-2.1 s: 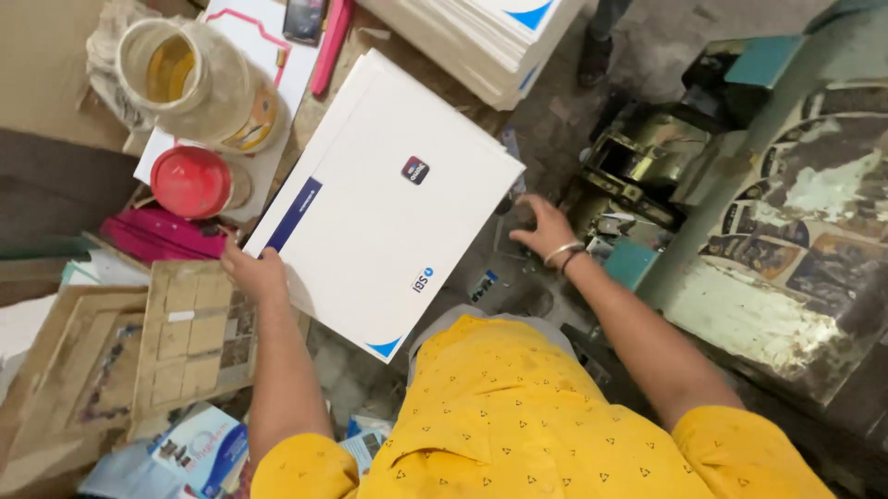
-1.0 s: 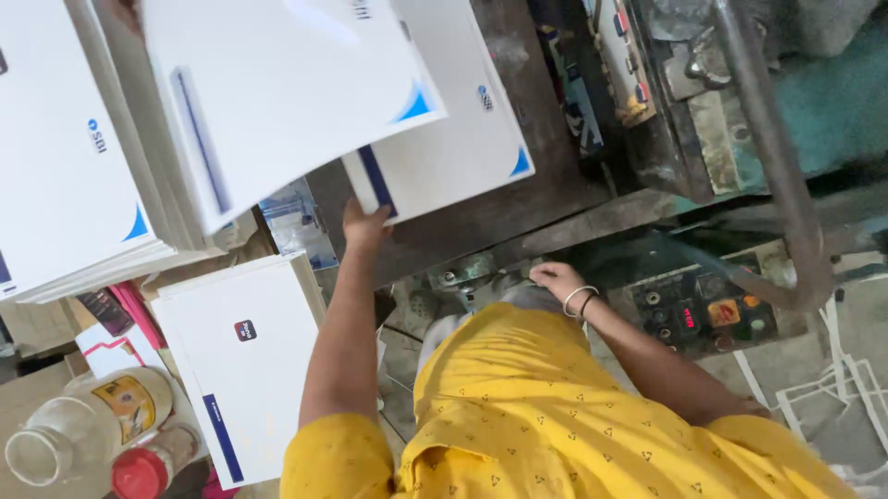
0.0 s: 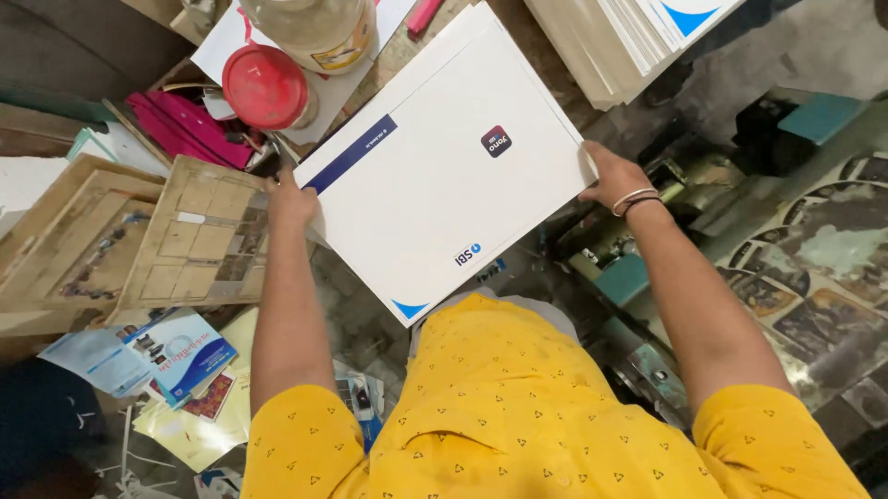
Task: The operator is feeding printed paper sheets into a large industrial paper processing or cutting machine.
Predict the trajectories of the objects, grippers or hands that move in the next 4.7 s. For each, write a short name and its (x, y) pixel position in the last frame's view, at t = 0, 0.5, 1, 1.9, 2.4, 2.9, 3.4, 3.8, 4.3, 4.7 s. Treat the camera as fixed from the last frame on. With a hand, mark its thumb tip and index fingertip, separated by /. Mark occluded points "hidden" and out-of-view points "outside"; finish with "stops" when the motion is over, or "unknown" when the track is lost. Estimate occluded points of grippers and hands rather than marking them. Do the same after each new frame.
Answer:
white SBI printed sheet: (444, 166) (423, 170) (422, 71) (422, 71) hidden hidden hidden hidden hidden hidden
white SBI printed sheet: outside outside outside (577, 233) (438, 158) (451, 169) (666, 268) (666, 268) (666, 268) hidden
white SBI printed sheet: hidden hidden outside outside hidden hidden hidden outside (533, 211) (436, 166)
left hand: (307, 187)/(283, 165) (362, 172)/(331, 149) (844, 421)/(851, 385) (334, 138)/(317, 121) (293, 180)/(269, 159) (322, 171)/(290, 145) (845, 426)/(879, 408) (758, 285)/(744, 263) (394, 140)/(381, 124) (262, 177)/(238, 167)
right hand: (587, 186)/(589, 148) (577, 248)/(595, 212) (604, 357)/(604, 351) (597, 282)/(582, 273) (588, 169)/(597, 137) (577, 227)/(592, 207) (621, 359)/(612, 356) (618, 387)/(611, 380) (608, 295)/(590, 285) (588, 174)/(598, 153)

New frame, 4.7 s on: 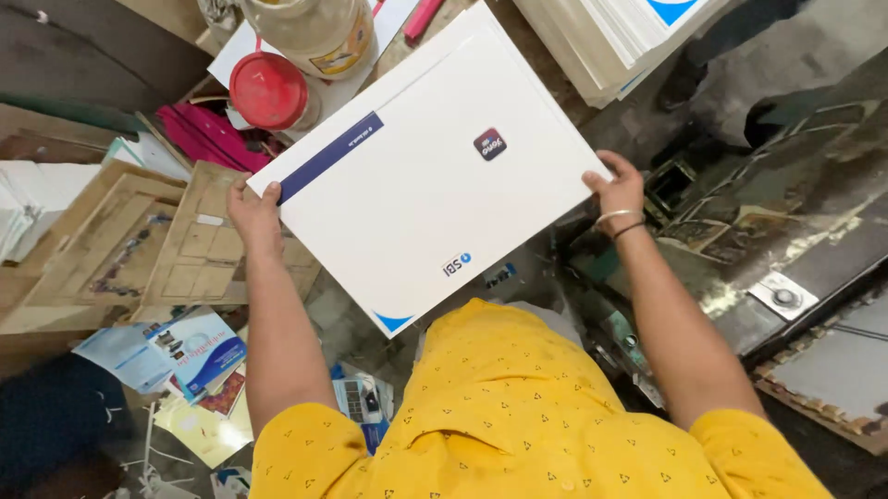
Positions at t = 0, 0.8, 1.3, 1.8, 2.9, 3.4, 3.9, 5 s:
white SBI printed sheet: (430, 173) (460, 164) (460, 164) (460, 164) hidden hidden hidden hidden
white SBI printed sheet: hidden hidden outside (732, 224) (463, 160) (463, 160) (463, 160) hidden
white SBI printed sheet: hidden hidden outside outside hidden hidden outside (425, 172)
left hand: (274, 185)/(253, 176) (440, 179)/(421, 155) (847, 394)/(842, 352) (623, 199)/(608, 193) (275, 49)/(245, 15) outside (848, 400)/(847, 370) (281, 203)/(278, 198)
right hand: (581, 181)/(592, 161) (583, 304)/(595, 296) (628, 397)/(640, 408) (649, 362)/(639, 357) (422, 286)/(418, 265) unknown

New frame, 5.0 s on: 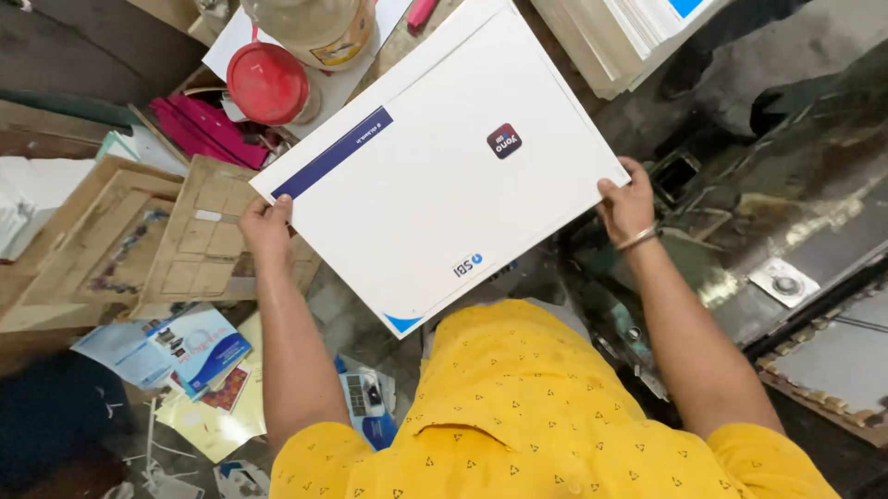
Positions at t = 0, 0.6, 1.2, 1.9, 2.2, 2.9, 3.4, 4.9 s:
white SBI printed sheet: (441, 169) (447, 159) (785, 331) (785, 331) (785, 331) hidden hidden hidden
white SBI printed sheet: hidden hidden hidden (645, 228) (461, 228) (441, 162) (471, 158) (471, 158)
white SBI printed sheet: hidden hidden (876, 204) (876, 204) (876, 204) hidden hidden (404, 209)
left hand: (291, 197)/(288, 192) (308, 185)/(290, 167) (779, 374)/(806, 347) (616, 193)/(605, 186) (324, 173)/(321, 165) (301, 179)/(286, 163) (486, 178)/(466, 150) (230, 182)/(225, 176)
right hand: (599, 185)/(608, 165) (603, 164)/(600, 156) (612, 363)/(614, 353) (656, 351)/(641, 342) (600, 289)/(594, 282) (601, 172)/(593, 159) (636, 303)/(623, 299) (580, 226)/(578, 214)

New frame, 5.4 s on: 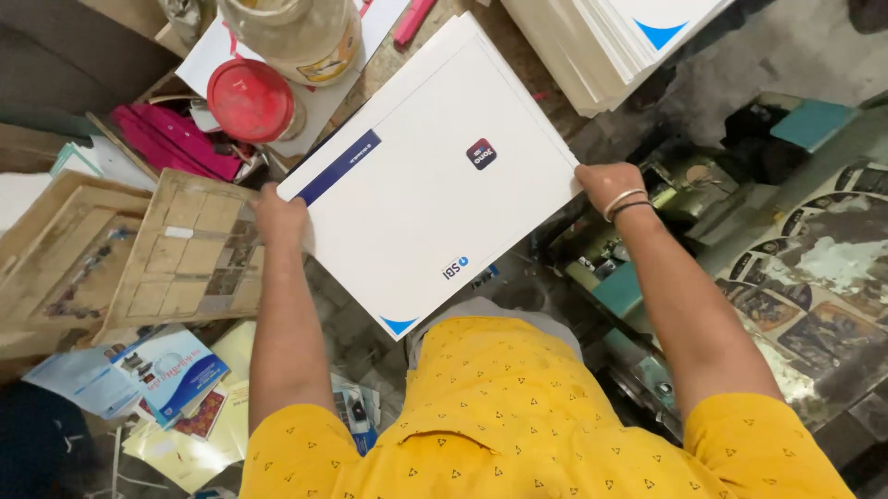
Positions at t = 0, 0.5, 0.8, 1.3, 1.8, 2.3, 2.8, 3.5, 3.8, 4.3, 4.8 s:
white SBI printed sheet: (433, 177) (488, 177) (488, 177) (488, 177) (488, 177) hidden hidden hidden hidden hidden hidden
white SBI printed sheet: hidden hidden hidden (788, 249) (452, 227) (429, 170) (437, 165) (378, 43) (378, 43) (378, 43) hidden
white SBI printed sheet: hidden outside outside outside outside outside outside outside (785, 198) (528, 186) (407, 158)
left hand: (296, 198)/(268, 182) (526, 218)/(514, 189) (830, 423)/(852, 397) (696, 251)/(683, 236) (290, 183)/(287, 177) (281, 189)/(243, 183) (367, 164)/(331, 137) (816, 347)/(783, 308) (717, 253)/(707, 220) (432, 137)/(422, 133) (259, 183)/(234, 176)
right hand: (583, 186)/(580, 178) (583, 329)/(586, 316) (613, 379)/(609, 379) (612, 375)/(606, 373) (575, 274)/(569, 263) (572, 174)/(575, 145) (573, 269)/(595, 239) (606, 382)/(606, 372) (608, 376)/(609, 370) (608, 290)/(584, 284) (576, 165)/(582, 142)

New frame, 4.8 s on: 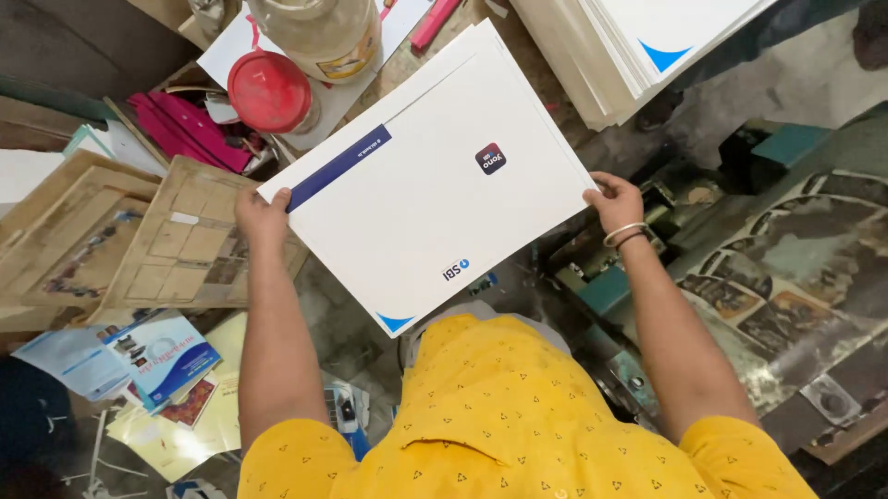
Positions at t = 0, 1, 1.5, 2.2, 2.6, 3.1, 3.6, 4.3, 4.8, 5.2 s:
white SBI printed sheet: (433, 180) (716, 354) (716, 354) (716, 354) hidden hidden hidden hidden hidden hidden
white SBI printed sheet: hidden hidden (803, 287) (420, 226) (427, 198) (440, 183) (440, 183) (440, 183) hidden hidden
white SBI printed sheet: hidden (758, 311) (758, 311) (758, 311) (758, 311) (758, 311) (758, 311) (535, 221) (415, 191) (415, 188)
left hand: (287, 189)/(264, 181) (776, 429)/(794, 406) (694, 296)/(679, 286) (242, 212)/(244, 205) (294, 202)/(250, 188) (391, 208)/(362, 181) (819, 459)/(824, 419) (463, 183)/(457, 177) (258, 208)/(232, 199) (277, 197)/(255, 178)
right hand: (587, 193)/(594, 172) (594, 382)/(591, 376) (605, 407)/(599, 403) (567, 253)/(568, 235) (574, 217)/(576, 195) (566, 321)/(573, 312) (598, 412)/(599, 423) (599, 340)/(581, 335) (575, 194)/(579, 177) (564, 202)/(560, 188)

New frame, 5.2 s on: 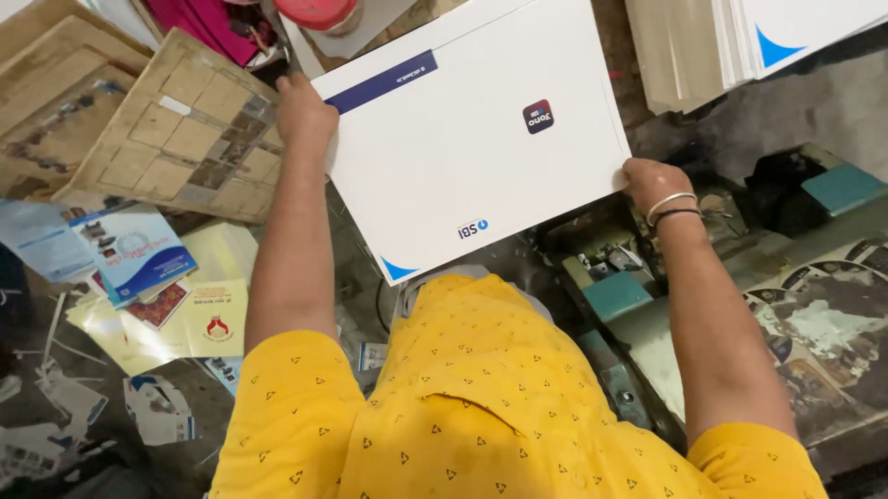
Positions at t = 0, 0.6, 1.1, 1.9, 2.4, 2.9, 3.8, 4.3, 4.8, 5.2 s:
white SBI printed sheet: (472, 132) (494, 132) (494, 132) (494, 132) hidden hidden hidden hidden hidden hidden
white SBI printed sheet: hidden hidden (863, 409) (455, 194) (464, 125) (480, 126) (480, 126) (480, 126) hidden hidden
white SBI printed sheet: outside outside outside outside hidden hidden (735, 264) (526, 184) (458, 118) (458, 120)
left hand: (324, 107)/(302, 80) (637, 265)/(662, 229) (746, 360)/(735, 328) (271, 90)/(269, 87) (309, 94)/(288, 72) (436, 133)/(417, 100) (702, 287)/(708, 256) (426, 93)/(422, 85) (300, 87)/(273, 74) (315, 97)/(284, 61)
right hand: (626, 184)/(625, 168) (574, 336)/(580, 321) (572, 383)/(574, 370) (586, 247)/(585, 232) (622, 182)/(621, 151) (568, 307)/(590, 280) (568, 373)/(565, 368) (597, 295)/(572, 280) (623, 167)/(641, 135) (600, 204)/(622, 176)

